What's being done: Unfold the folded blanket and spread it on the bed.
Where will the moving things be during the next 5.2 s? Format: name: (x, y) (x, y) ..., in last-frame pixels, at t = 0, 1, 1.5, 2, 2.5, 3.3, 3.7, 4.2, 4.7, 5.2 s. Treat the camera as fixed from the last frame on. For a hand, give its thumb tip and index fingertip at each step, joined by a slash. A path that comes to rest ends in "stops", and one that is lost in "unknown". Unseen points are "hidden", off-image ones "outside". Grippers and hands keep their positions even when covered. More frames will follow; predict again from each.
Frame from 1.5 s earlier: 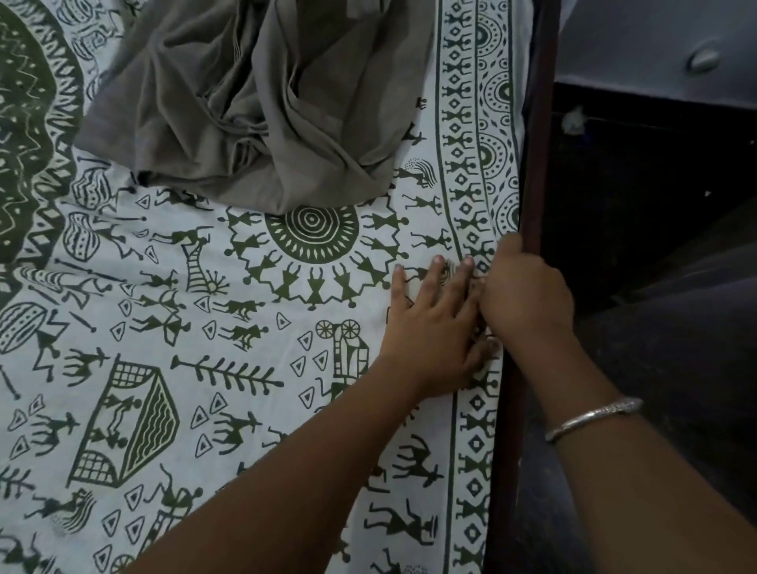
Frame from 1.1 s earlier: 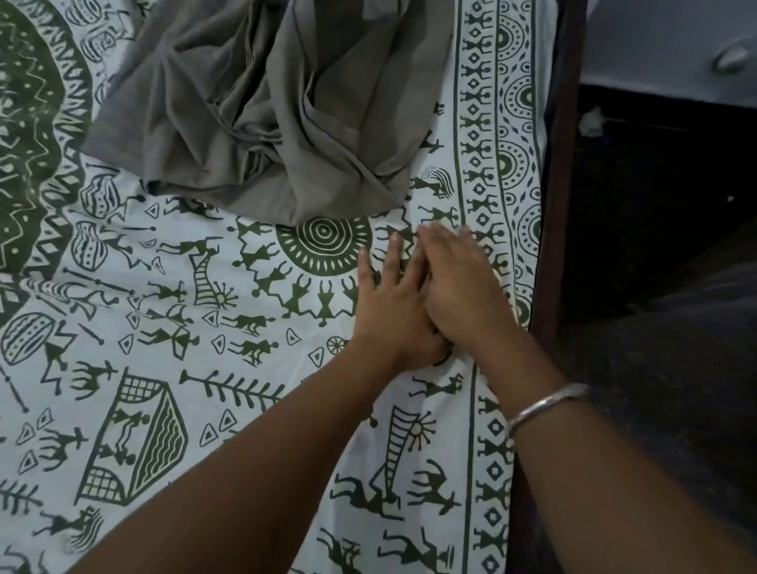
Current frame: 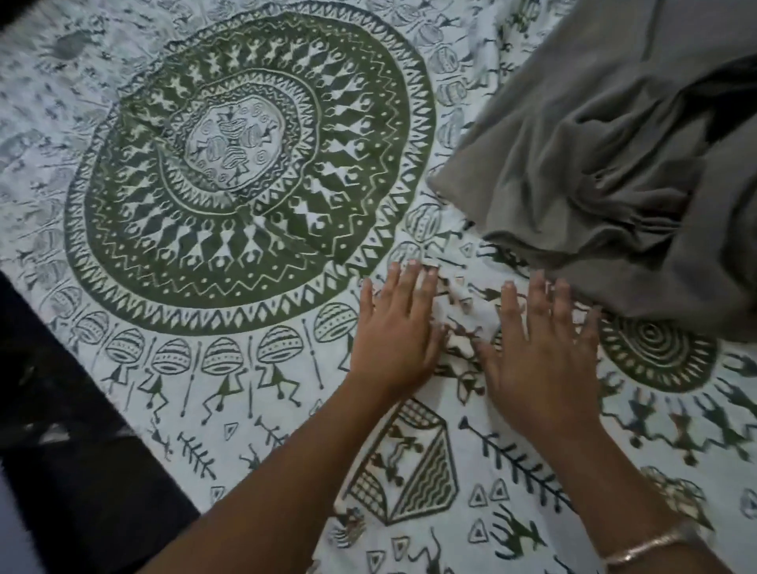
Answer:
green and white patterned bedsheet: (272, 225) (256, 273) (270, 353) (308, 402) (382, 503) (384, 521) (319, 380) (235, 295) (185, 242) (139, 187)
left hand: (442, 320)/(425, 272) (264, 472)/(259, 443) (236, 547)/(230, 523) outside outside outside (267, 493)/(234, 437) (192, 394)/(166, 360) (134, 357)/(109, 333) (66, 299)/(38, 296)
right hand: (482, 339)/(515, 294) (285, 459)/(301, 394) (244, 535)/(254, 511) outside/(338, 527) outside outside (271, 512)/(277, 436) (196, 423)/(217, 357) (126, 380)/(140, 332) (76, 307)/(87, 277)

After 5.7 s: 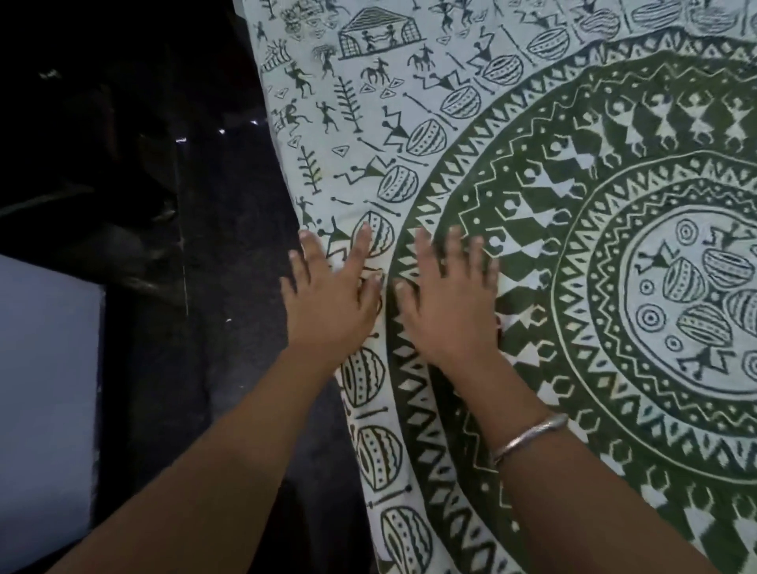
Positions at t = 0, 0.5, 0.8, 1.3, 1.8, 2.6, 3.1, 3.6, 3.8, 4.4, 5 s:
green and white patterned bedsheet: (556, 260) (507, 200) (485, 143) (416, 65) (385, 11) outside outside outside outside outside outside
left hand: (376, 271)/(361, 221) (332, 216)/(316, 170) (329, 164)/(312, 130) (292, 96)/(270, 66) (281, 38)/(264, 9) outside outside outside outside outside outside
right hand: (396, 280)/(416, 225) (353, 229)/(367, 175) (326, 196)/(340, 150) (282, 107)/(306, 83) (276, 39)/(288, 24) outside outside outside outside outside outside

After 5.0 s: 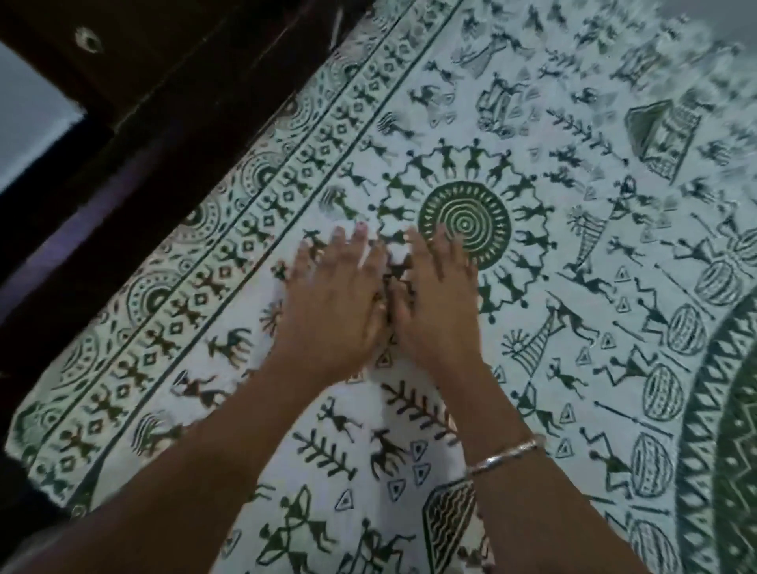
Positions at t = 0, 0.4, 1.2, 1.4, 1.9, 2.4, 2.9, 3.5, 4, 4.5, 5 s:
green and white patterned bedsheet: (509, 308) (523, 246) (546, 119) (557, 128) (537, 97) (525, 92) (526, 94) (524, 100) (571, 90) (588, 130) (575, 169)
left hand: (379, 296)/(366, 245) (460, 224)/(453, 170) (468, 62)/(477, 10) (473, 44)/outside outside outside outside outside (501, 0)/outside (455, 12)/outside (416, 131)/(416, 96)
right hand: (396, 272)/(416, 222) (479, 226)/(518, 196) (493, 62)/(529, 45) (514, 70)/(555, 46) (489, 4)/outside outside outside outside (523, 21)/(578, 1) (455, 60)/(501, 22) (427, 149)/(462, 124)

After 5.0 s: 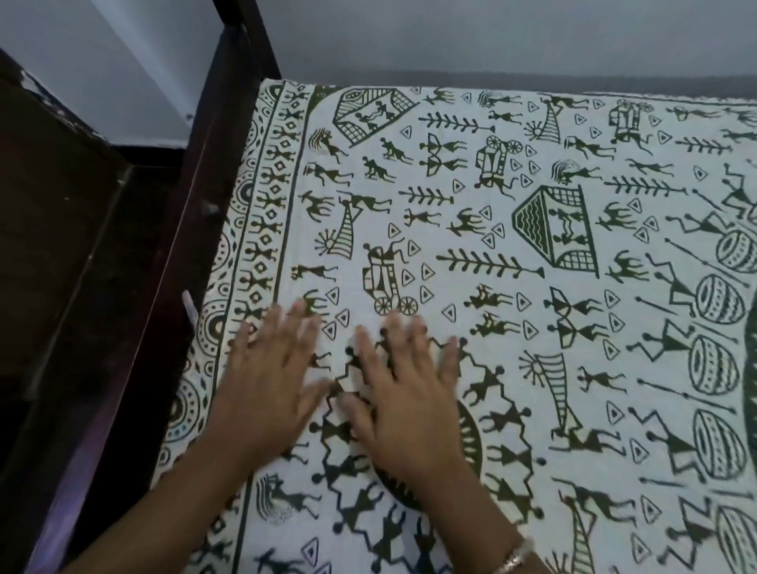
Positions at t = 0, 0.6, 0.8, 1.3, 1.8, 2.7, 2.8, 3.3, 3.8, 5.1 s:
green and white patterned bedsheet: (509, 331) (543, 410) (667, 455) outside outside outside outside outside outside outside
left hand: (326, 370)/(309, 317) (306, 546)/(269, 464) outside/(424, 514) outside (722, 469)/(648, 395) outside outside outside outside unknown
right hand: (347, 386)/(370, 328) outside/(371, 490) outside/(532, 529) outside outside outside outside outside outside unknown

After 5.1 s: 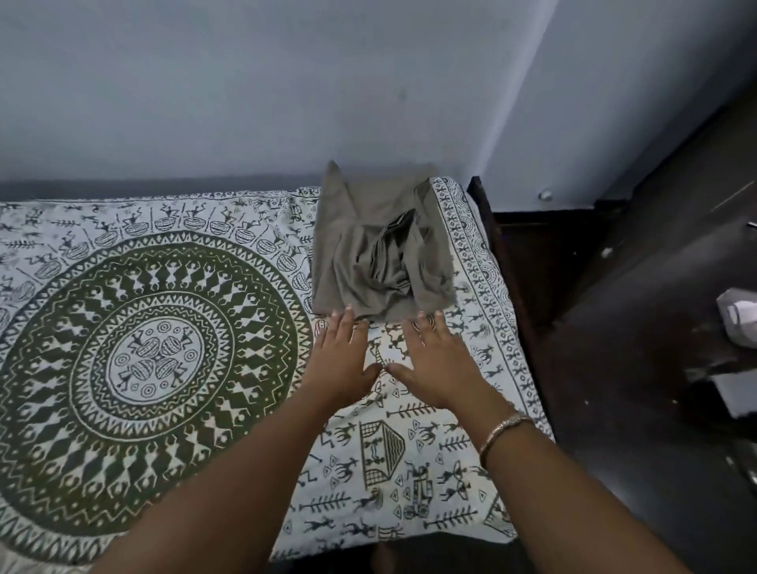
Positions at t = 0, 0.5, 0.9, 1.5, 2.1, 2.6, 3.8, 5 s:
green and white patterned bedsheet: (189, 361) (189, 361) (189, 361) (189, 361) (189, 361) (348, 191) (364, 188) (374, 206)
left hand: (383, 356)/(362, 308) (492, 346)/(466, 297) (583, 356)/(544, 321) (576, 262)/(540, 241) (510, 200)/(479, 188) (462, 190)/(447, 187) (481, 192)/(469, 196) (481, 218)/(474, 225)
right hand: (386, 360)/(404, 313) (500, 352)/(498, 304) (593, 352)/(566, 307) (578, 261)/(548, 238) (509, 195)/(492, 187) (455, 182)/(454, 177) (467, 185)/(468, 186) (470, 210)/(471, 211)

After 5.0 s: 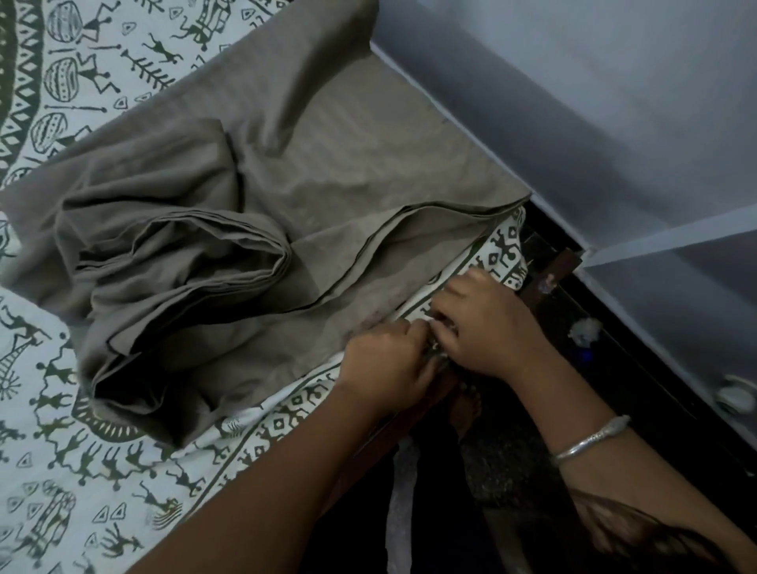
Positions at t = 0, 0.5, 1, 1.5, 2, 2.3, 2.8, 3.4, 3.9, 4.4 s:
green and white patterned bedsheet: (77, 101) outside outside outside outside outside outside outside outside outside
grey-brown folded blanket: (254, 231) (258, 219) (229, 217) (262, 197) (237, 198) (254, 206) (294, 260) (274, 350) stops
left hand: (439, 351)/(417, 342) (295, 254)/(290, 242) outside outside outside outside (15, 37)/(8, 76) (95, 107)/(47, 127) (60, 80)/(40, 120) outside
right hand: (431, 316)/(444, 315) (307, 206)/(312, 152) outside outside outside outside (39, 43)/(15, 47) (74, 91)/(44, 108) (54, 67)/(27, 86) outside

